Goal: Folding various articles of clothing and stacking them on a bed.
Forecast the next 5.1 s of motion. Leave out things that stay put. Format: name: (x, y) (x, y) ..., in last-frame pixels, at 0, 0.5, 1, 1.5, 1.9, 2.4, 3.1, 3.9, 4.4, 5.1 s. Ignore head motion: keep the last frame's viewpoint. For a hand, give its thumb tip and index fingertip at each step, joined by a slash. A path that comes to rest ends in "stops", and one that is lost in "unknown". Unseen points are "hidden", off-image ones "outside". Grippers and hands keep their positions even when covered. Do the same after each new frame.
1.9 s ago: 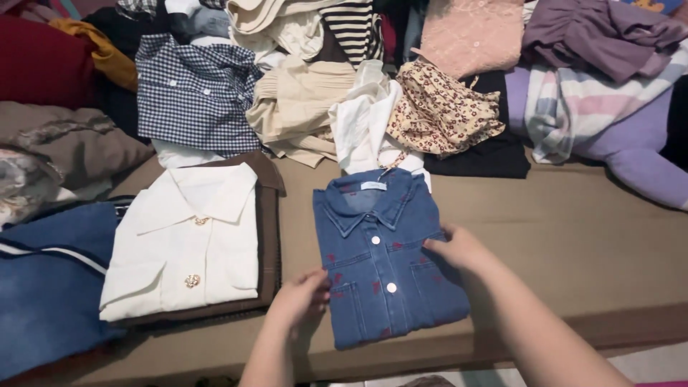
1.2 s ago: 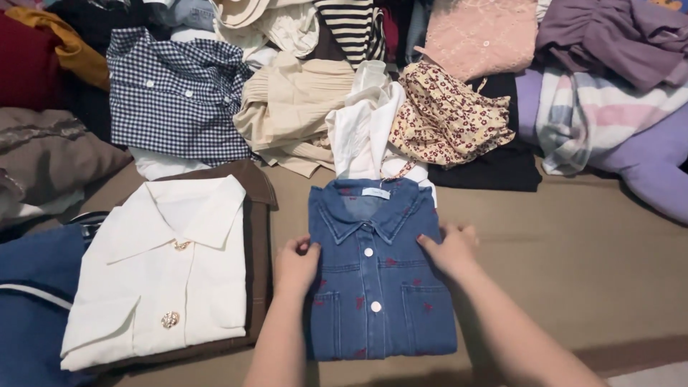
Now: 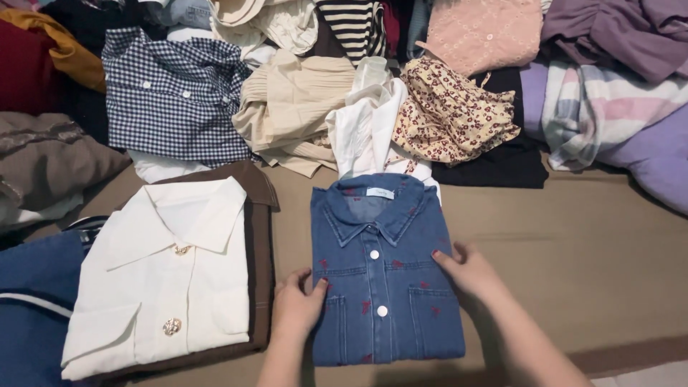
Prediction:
blue denim shirt with red embroidery: (384, 269) (378, 259) (383, 255) (375, 206) (307, 208) (144, 231) (185, 241) (177, 245) stops
left hand: (323, 282)/(306, 273) (325, 259)/(322, 245) (318, 258)/(320, 229) (278, 205)/(290, 169) (197, 209)/(217, 168) (18, 242)/(49, 189) (114, 253)/(121, 216) (108, 202)/(99, 183) (252, 148)/(253, 136) (340, 142)/(341, 135)
right hand: (436, 256)/(456, 242) (426, 247)/(418, 229) (441, 255)/(425, 216) (459, 196)/(433, 140) (397, 188)/(368, 135) (241, 206)/(219, 157) (250, 225)/(239, 192) (323, 172)/(317, 156) (499, 135)/(488, 118) (541, 134)/(554, 122)

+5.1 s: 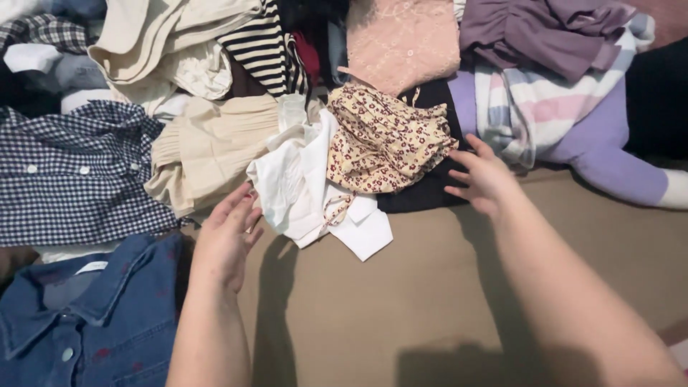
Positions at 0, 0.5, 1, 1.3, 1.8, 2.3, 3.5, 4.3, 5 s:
cream floral top: (385, 140) (385, 136) (348, 178) (341, 241) (310, 318) (320, 310) (241, 316) (350, 292) (345, 311)
left hand: (247, 200)/(251, 187) (250, 201)/(255, 190) (285, 211)/(298, 210) (282, 256)/(306, 252) (252, 378)/(255, 333) outside/(273, 342) (98, 372)/(126, 330) (256, 326)/(239, 320) (249, 344)/(258, 317)
right hand: (453, 152)/(465, 135) (398, 164)/(400, 144) (399, 206)/(377, 187) (363, 324)/(331, 296) (364, 309)/(382, 271) (330, 353)/(320, 335) (331, 314)/(373, 269) (424, 289)/(418, 264) (411, 268)/(395, 268)

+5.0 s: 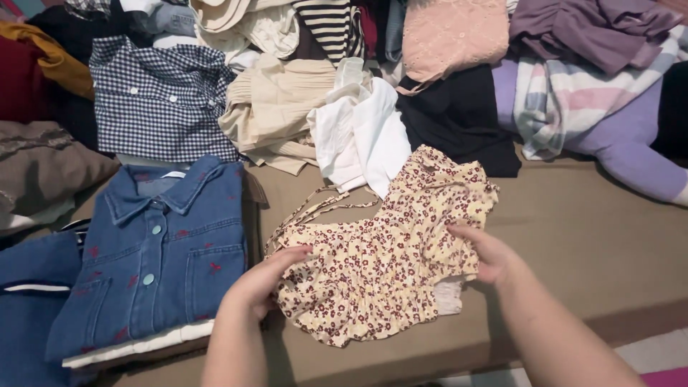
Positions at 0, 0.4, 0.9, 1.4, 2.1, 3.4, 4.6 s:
cream floral top: (385, 256) (398, 180) (392, 207) (389, 232) (402, 255) (402, 251) (410, 240)
left hand: (304, 263)/(311, 248) (319, 190)/(320, 143) (313, 233)/(306, 192) (305, 280)/(296, 236) (309, 236)/(283, 214) (322, 263)/(311, 243) (395, 160)/(403, 127)
right hand: (449, 229)/(432, 230) (479, 123)/(467, 119) (459, 168)/(449, 166) (439, 247)/(436, 212) (469, 163)/(510, 161) (460, 158)/(446, 153) (442, 169)/(422, 162)

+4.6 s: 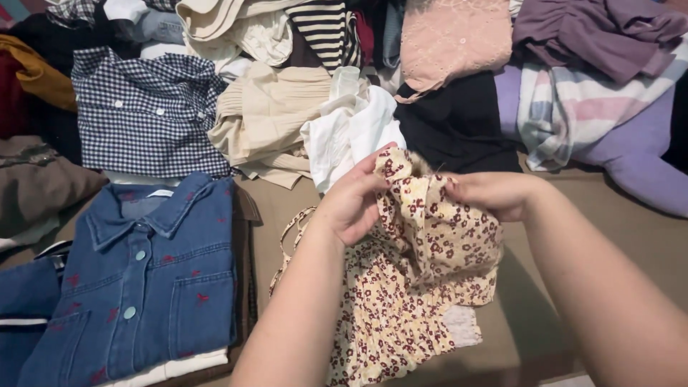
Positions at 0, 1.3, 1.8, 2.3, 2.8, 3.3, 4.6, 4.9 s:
cream floral top: (409, 269) (401, 234) (407, 231) (404, 238) (412, 285) (397, 305) (355, 314) (377, 317)
left hand: (392, 183)/(400, 145) (367, 161)/(377, 159) (374, 166)/(383, 169) (402, 146)/(401, 121) (399, 256)/(411, 231) (396, 321)/(380, 259) (283, 305)/(261, 255) (349, 307)/(320, 237)
right hand: (444, 191)/(422, 179) (453, 130)/(450, 39) (504, 90)/(413, 104) (454, 126)/(438, 131) (471, 250)/(449, 216) (470, 295)/(468, 235) (408, 290)/(403, 255) (457, 253)/(419, 254)

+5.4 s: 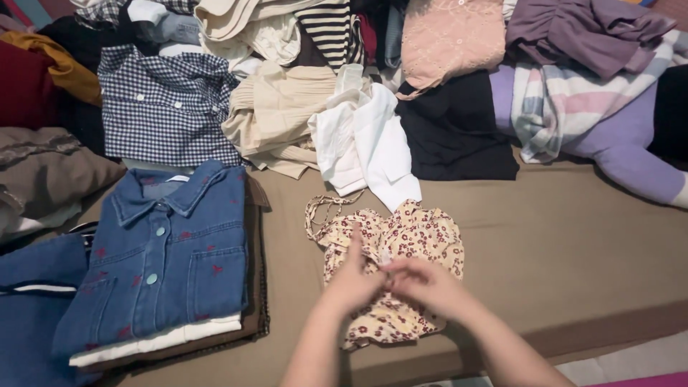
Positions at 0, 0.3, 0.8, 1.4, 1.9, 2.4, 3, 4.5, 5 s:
cream floral top: (392, 269) (389, 276) (394, 284) (397, 247) (364, 215) (208, 210) (221, 236) (129, 263) (129, 263)
left hand: (384, 279)/(352, 224) (335, 267)/(321, 241) (364, 257)/(365, 214) (354, 257)/(347, 260) (300, 214)/(316, 210) (61, 225)/(90, 193) (80, 267)/(92, 232) (281, 148)/(272, 137) (348, 155)/(342, 150)
right hand: (397, 282)/(387, 265) (404, 293)/(392, 277) (388, 361)/(380, 348) (444, 244)/(435, 243) (400, 205)/(384, 195) (216, 208)/(208, 174) (203, 226)/(202, 198) (473, 145)/(481, 133) (523, 150)/(529, 146)

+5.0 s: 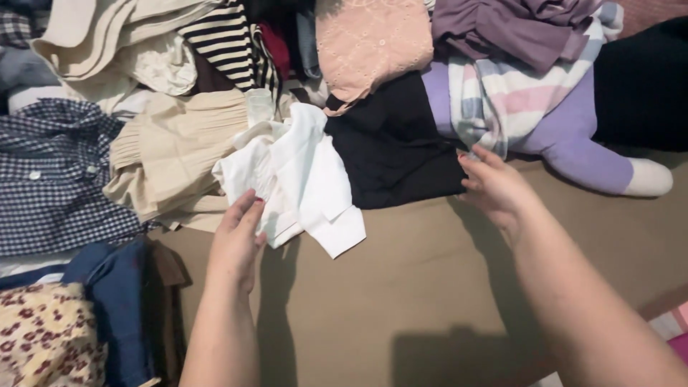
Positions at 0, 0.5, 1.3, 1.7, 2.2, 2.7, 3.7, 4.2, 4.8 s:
black garment: (392, 145) (388, 158) (395, 264) (338, 308) (326, 312) (333, 307) (369, 300) (364, 304) (341, 308)
left hand: (259, 204)/(255, 193) (281, 223)/(280, 215) (346, 298)/(344, 288) (268, 352)/(256, 331) (294, 325)/(249, 302) (251, 326)/(255, 290) outside/(227, 312) (210, 314)/(213, 288) (184, 309)/(133, 301)
right hand: (462, 160)/(469, 149) (433, 192)/(437, 196) (378, 351)/(369, 341) (408, 354)/(402, 349) (390, 272)/(400, 261) (415, 279)/(403, 250) (463, 253)/(480, 240) (471, 233)/(472, 208) (465, 266)/(482, 248)

